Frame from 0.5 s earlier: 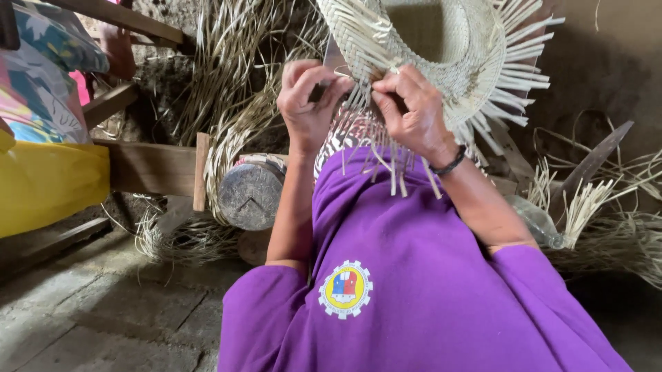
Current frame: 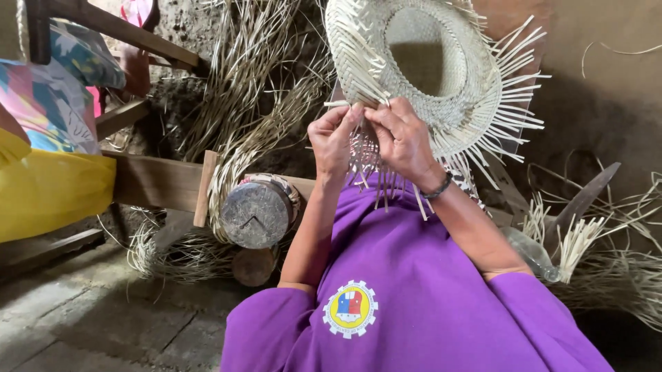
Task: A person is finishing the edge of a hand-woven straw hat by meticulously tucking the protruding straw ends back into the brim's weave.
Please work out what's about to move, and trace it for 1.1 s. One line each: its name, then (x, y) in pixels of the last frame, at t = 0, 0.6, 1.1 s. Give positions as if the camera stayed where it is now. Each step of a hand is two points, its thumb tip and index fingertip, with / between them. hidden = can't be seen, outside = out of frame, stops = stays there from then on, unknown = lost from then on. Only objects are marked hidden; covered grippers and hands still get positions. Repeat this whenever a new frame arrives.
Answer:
woven straw hat: (424, 70) (425, 72) (438, 63)
left hand: (359, 109)/(363, 107) (356, 102)/(354, 94) (382, 79)/(389, 79)
right hand: (373, 120)/(368, 112) (432, 140)/(409, 119) (498, 138)/(504, 123)

